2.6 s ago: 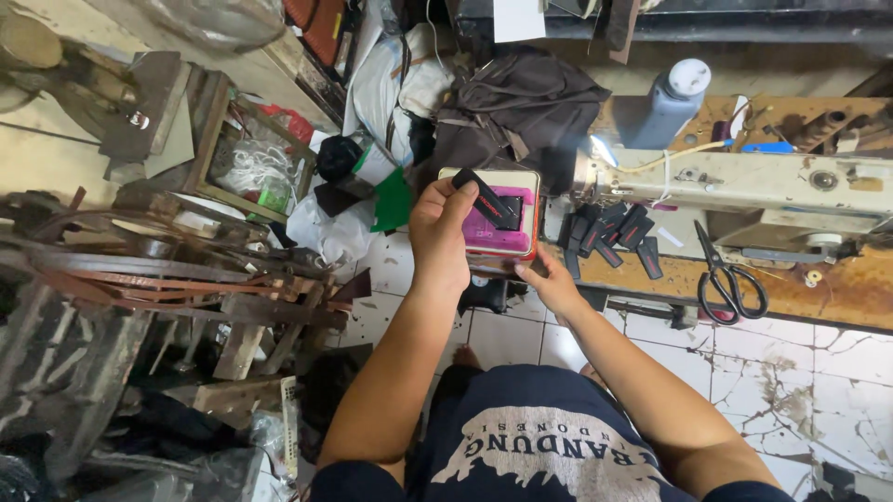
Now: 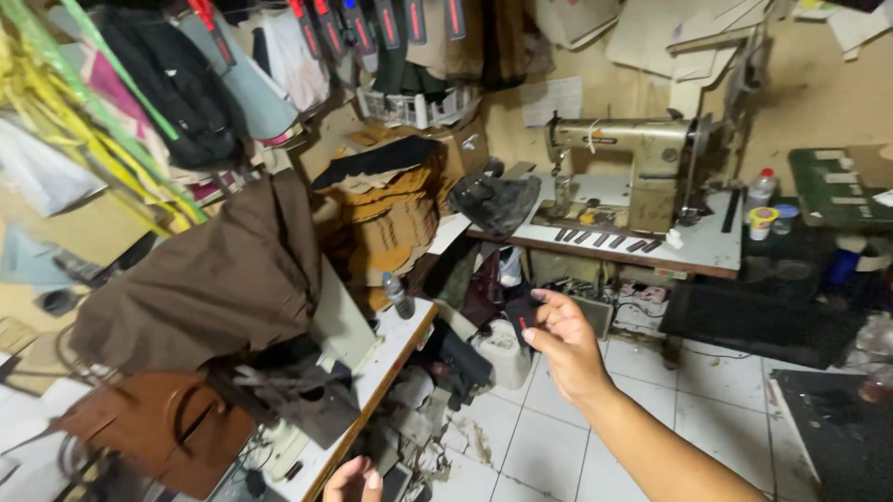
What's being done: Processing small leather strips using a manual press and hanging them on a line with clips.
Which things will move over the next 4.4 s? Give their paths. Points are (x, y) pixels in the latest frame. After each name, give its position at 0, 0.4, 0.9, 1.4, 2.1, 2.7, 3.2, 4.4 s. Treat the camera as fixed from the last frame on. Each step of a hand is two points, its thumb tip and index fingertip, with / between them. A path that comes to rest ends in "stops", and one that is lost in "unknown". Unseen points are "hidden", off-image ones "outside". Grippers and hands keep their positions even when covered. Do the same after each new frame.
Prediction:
black leather strip with red stripe: (523, 319) (603, 213) (648, 164) (658, 122) (580, 58) (558, 5) outside outside
left hand: (377, 475)/(360, 462) (457, 291)/(455, 271) (583, 40)/(587, 3) outside outside outside outside outside
right hand: (527, 333)/(535, 294) (600, 225)/(627, 190) (646, 173)/(680, 142) (658, 132)/(686, 100) (583, 68)/(604, 30) (562, 17)/outside (558, 10)/outside outside

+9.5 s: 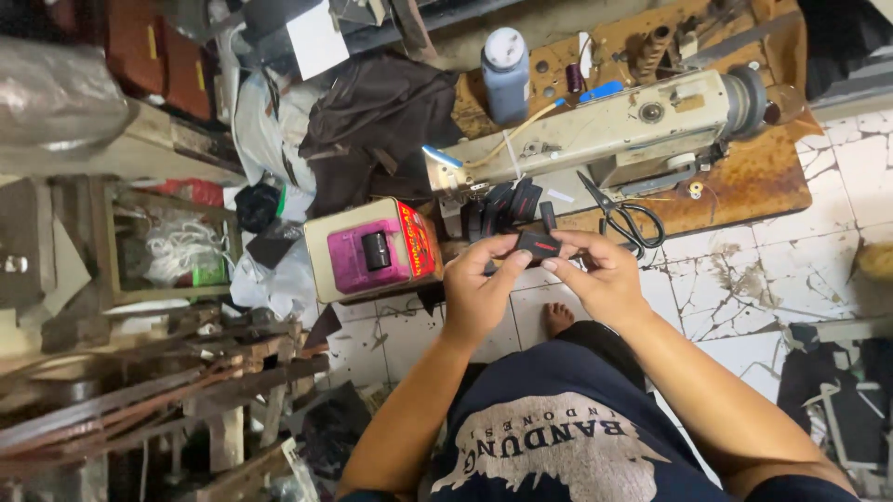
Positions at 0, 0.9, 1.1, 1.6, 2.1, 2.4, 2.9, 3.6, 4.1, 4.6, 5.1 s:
black leather strip with red stripe: (540, 247) (459, 297) (455, 272) (409, 302) (388, 266) (358, 249) (376, 245) (364, 248) (355, 253) (372, 250) (385, 245)
left hand: (524, 255)/(513, 237) (439, 287)/(446, 278) (431, 275)/(434, 258) (427, 305)/(413, 275) (384, 263)/(375, 243) (357, 253)/(357, 239) (366, 249)/(366, 244) (354, 249)/(354, 248) (336, 260)/(333, 257) (353, 256)/(351, 252) (367, 252)/(364, 249)
right hand: (547, 262)/(558, 233) (488, 309)/(493, 281) (476, 292)/(490, 242) (421, 299)/(426, 296) (396, 274)/(403, 270) (376, 257)/(380, 252) (381, 248)/(386, 240) (387, 250)/(384, 243) (385, 249)/(385, 246) (397, 248)/(397, 242) (404, 244)/(405, 237)

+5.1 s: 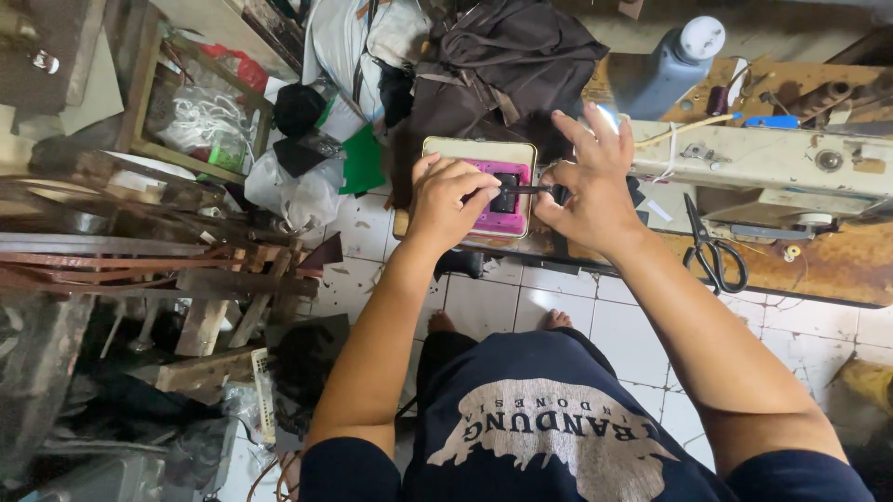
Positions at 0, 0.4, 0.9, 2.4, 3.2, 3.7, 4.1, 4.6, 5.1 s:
black leather strip with red stripe: (526, 188) (526, 187) (514, 189) (510, 181) (484, 185) (506, 190) (520, 191) (512, 187) (508, 189)
left hand: (496, 189)/(494, 185) (496, 190)/(495, 184) (493, 191)/(493, 186) (511, 190)/(510, 179) (472, 192)/(470, 182) (494, 195)/(491, 187) (505, 196)/(502, 189) stops
right hand: (543, 195)/(549, 188) (540, 197)/(542, 175) (510, 199)/(515, 184) (513, 197)/(522, 184) (509, 197)/(515, 189) (532, 203)/(540, 192) (541, 201)/(548, 189) (534, 196)/(539, 184) (526, 194)/(531, 183)

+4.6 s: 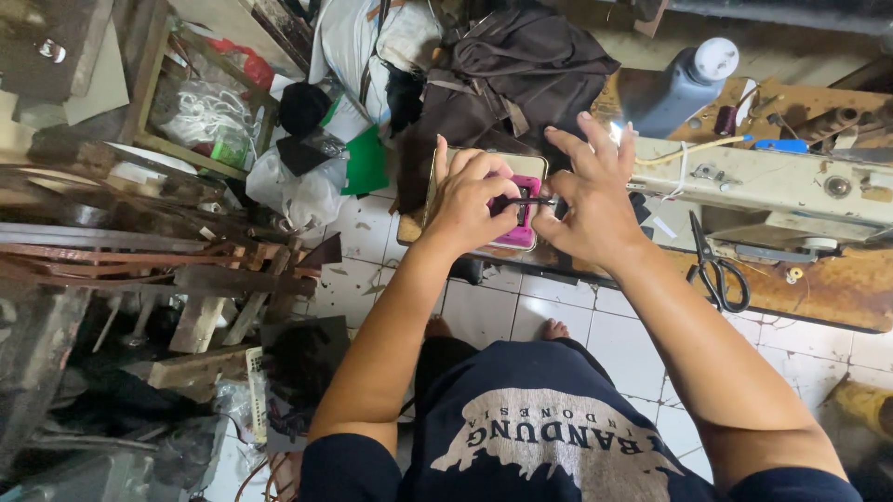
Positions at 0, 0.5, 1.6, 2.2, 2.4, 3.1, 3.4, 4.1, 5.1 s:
black leather strip with red stripe: (523, 201) (519, 203) (606, 200) (664, 210) (675, 213) (733, 246) (740, 256) (531, 259) hidden
left hand: (515, 209)/(511, 202) (518, 211)/(513, 202) (607, 196)/(600, 182) (655, 207)/(648, 189) (688, 215)/(686, 191) (750, 240)/(750, 230) (755, 248)/(758, 236) (532, 251)/(531, 236) unknown
right hand: (545, 211)/(551, 200) (537, 209)/(543, 198) (603, 224)/(613, 203) (688, 232)/(711, 179) (728, 265)/(768, 164) (833, 312)/(841, 175) (850, 314)/(841, 178) (639, 280)/(641, 211) (570, 371)/(586, 364)

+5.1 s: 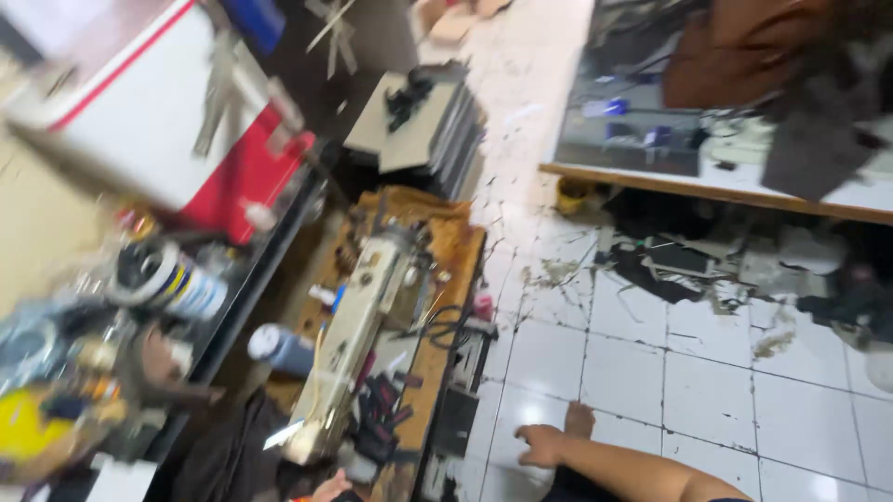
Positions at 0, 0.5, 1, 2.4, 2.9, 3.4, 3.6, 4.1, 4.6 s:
black leather strip with red stripe: hidden hidden (799, 214) outside outside outside outside outside (727, 263)

